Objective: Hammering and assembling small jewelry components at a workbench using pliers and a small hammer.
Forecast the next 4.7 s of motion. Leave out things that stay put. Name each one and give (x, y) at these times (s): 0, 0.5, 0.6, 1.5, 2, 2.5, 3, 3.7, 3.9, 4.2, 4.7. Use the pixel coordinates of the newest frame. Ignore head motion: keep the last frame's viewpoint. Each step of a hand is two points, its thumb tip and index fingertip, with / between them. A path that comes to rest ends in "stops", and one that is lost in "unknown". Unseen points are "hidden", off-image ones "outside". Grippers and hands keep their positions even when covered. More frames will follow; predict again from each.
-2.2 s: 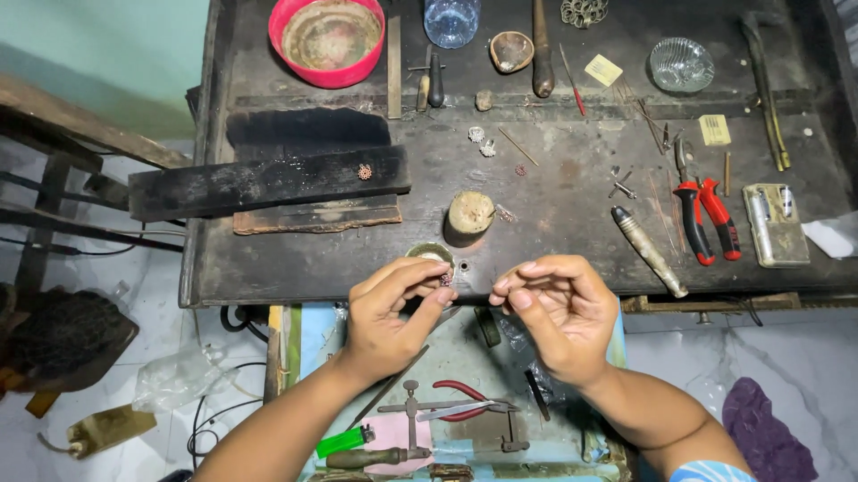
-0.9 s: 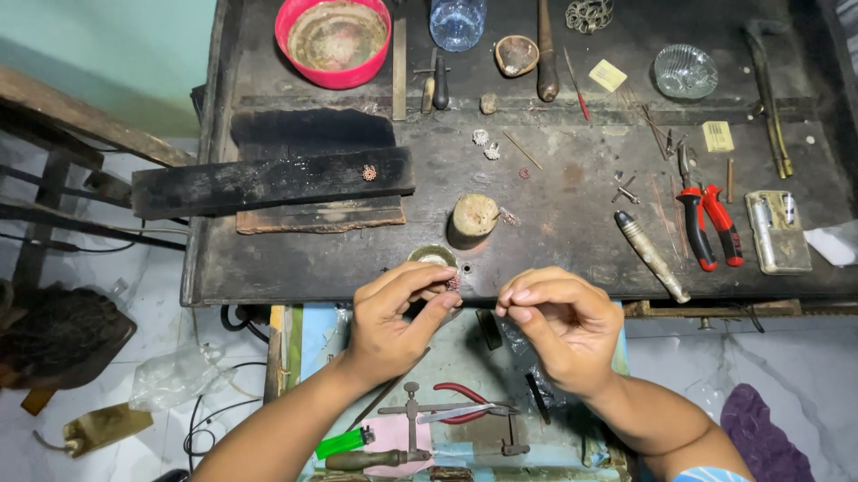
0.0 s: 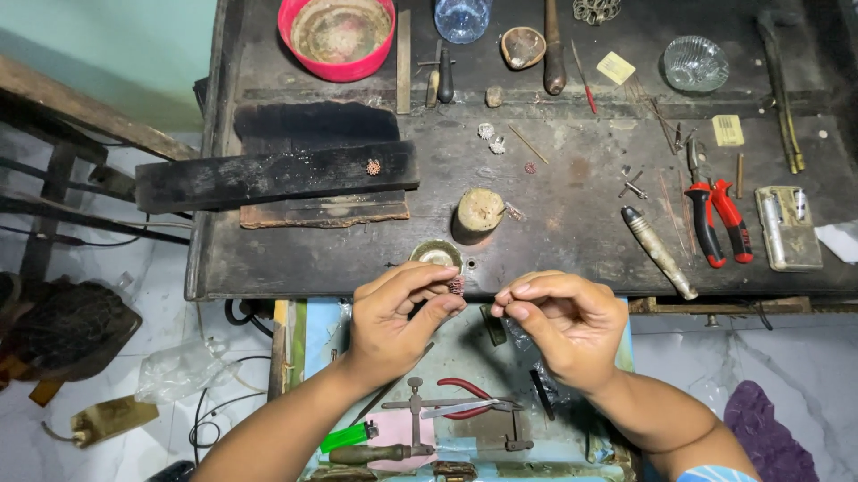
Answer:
left hand: (456, 291)/(454, 272) (462, 306)/(461, 284) stops
right hand: (507, 306)/(515, 297) (481, 301)/(482, 304) (480, 302)/(481, 305) (485, 303)/(497, 292) (482, 300)/(494, 286) (481, 296)/(493, 280) stops

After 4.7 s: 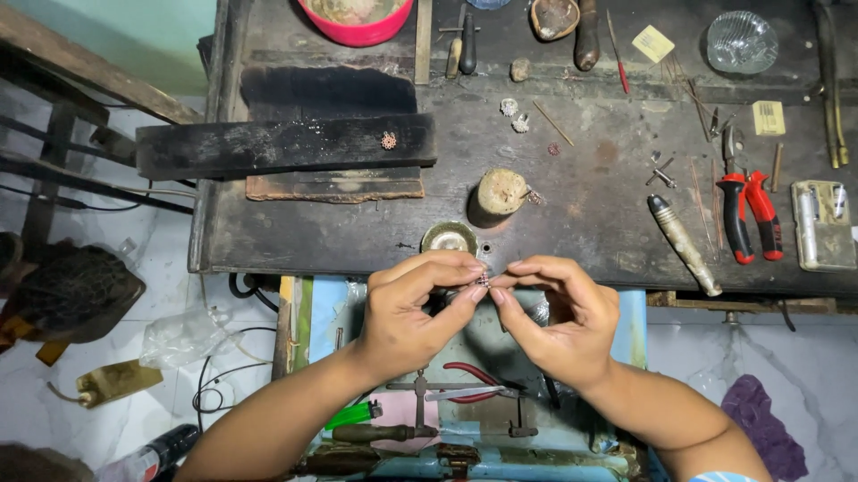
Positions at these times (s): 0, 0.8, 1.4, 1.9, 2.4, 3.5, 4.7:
small copper filigree ornament: (484, 278) (484, 276) (483, 279) (485, 280) (484, 280) (461, 255) (465, 253)
left hand: (482, 286)/(480, 276) (481, 285)/(481, 277) (481, 286)/(478, 279) (482, 285)/(482, 280) (483, 288)/(480, 282) (459, 269)/(455, 260) (463, 267)/(458, 255)
right hand: (494, 288)/(509, 270) (496, 284)/(512, 266) (496, 290)/(512, 268) (497, 289)/(513, 270) (494, 289)/(510, 274) (555, 268)/(556, 256) (537, 197)/(537, 196)

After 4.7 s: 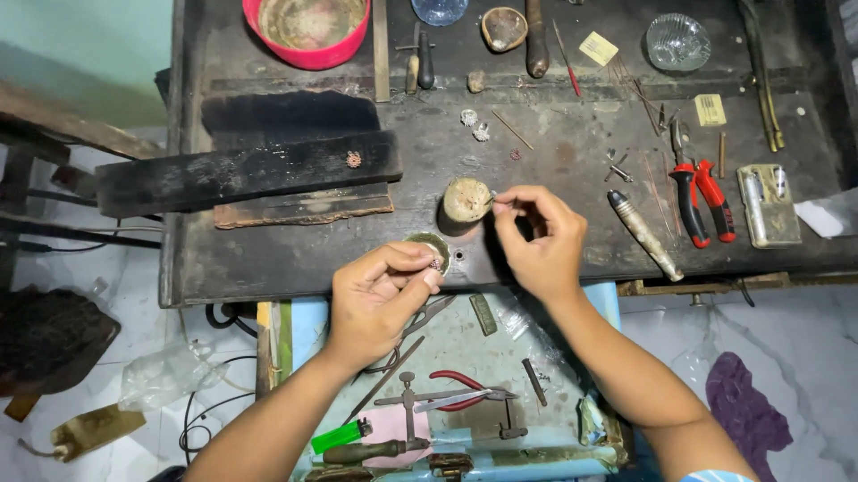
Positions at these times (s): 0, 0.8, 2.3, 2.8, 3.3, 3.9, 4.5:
small copper filigree ornament: (436, 264) (446, 278) (462, 311) (462, 311) (469, 316) stops
left hand: (435, 278)/(429, 266) (445, 290)/(441, 277) (458, 321)/(452, 311) (458, 318)/(454, 312) (465, 321)/(462, 316) (468, 321)/(465, 316) (471, 325)/(467, 321)
right hand: (500, 203)/(499, 202) (499, 255)/(495, 258) (481, 318)/(483, 316) (480, 321)/(481, 320) (476, 322)/(487, 318) (476, 328)/(492, 319) (480, 327)/(501, 320)

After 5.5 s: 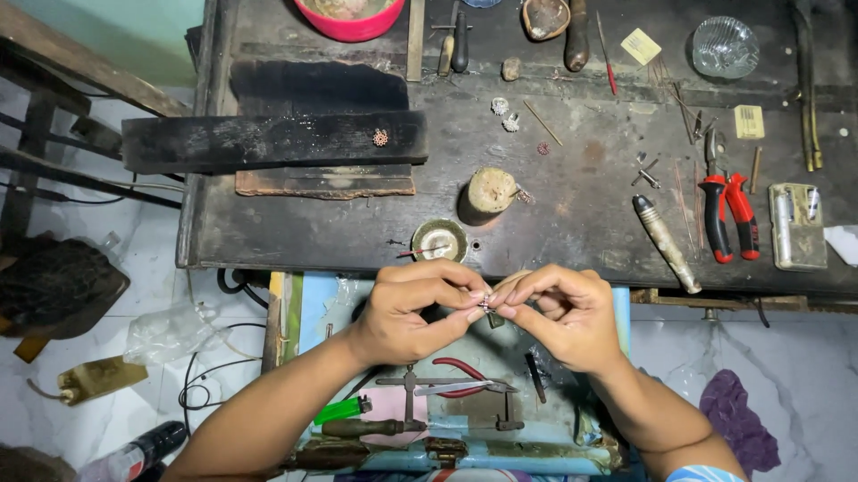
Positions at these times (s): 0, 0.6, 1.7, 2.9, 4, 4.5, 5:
small copper filigree ornament: (487, 304) (485, 294) (443, 245) (442, 238) (441, 237) (476, 220) (490, 231)
tiny metal pin: hidden hidden hidden (523, 204) (529, 205) (518, 231) (508, 232)
left hand: (482, 306)/(483, 306) (484, 301)/(482, 303) (438, 241)/(435, 230) (437, 235)/(435, 222) (435, 233)/(432, 221) (466, 226)/(469, 213) (475, 235)/(481, 222)
right hand: (501, 308)/(513, 305) (497, 299)/(509, 296) (512, 253)/(514, 248) (537, 213)/(530, 210) (546, 213)/(540, 214) (529, 234)/(526, 232) (508, 239)/(524, 231)

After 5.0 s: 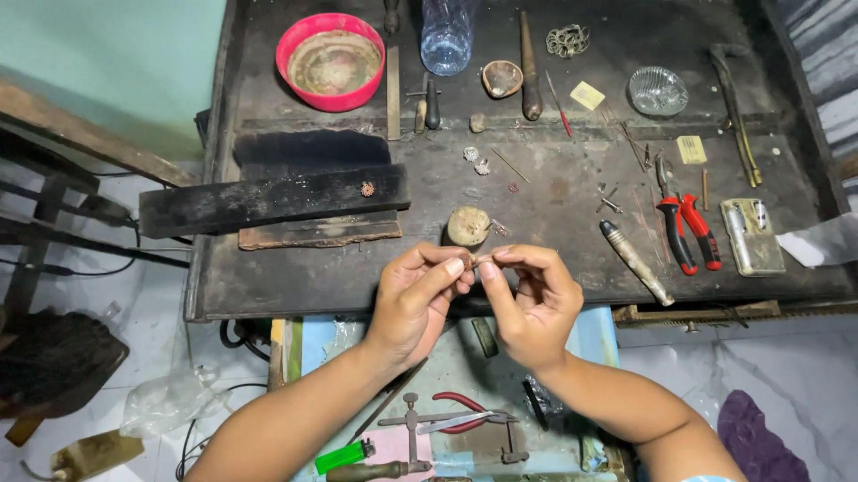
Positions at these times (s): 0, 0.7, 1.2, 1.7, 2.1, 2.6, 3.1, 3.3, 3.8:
right hand: (485, 265)/(498, 257) (488, 258)/(489, 251) (486, 266)/(481, 267) (484, 270)/(493, 263) (480, 270)/(495, 267) (478, 269)/(496, 271) (475, 269)/(480, 269) (471, 270)/(472, 270) (471, 277)/(469, 272)

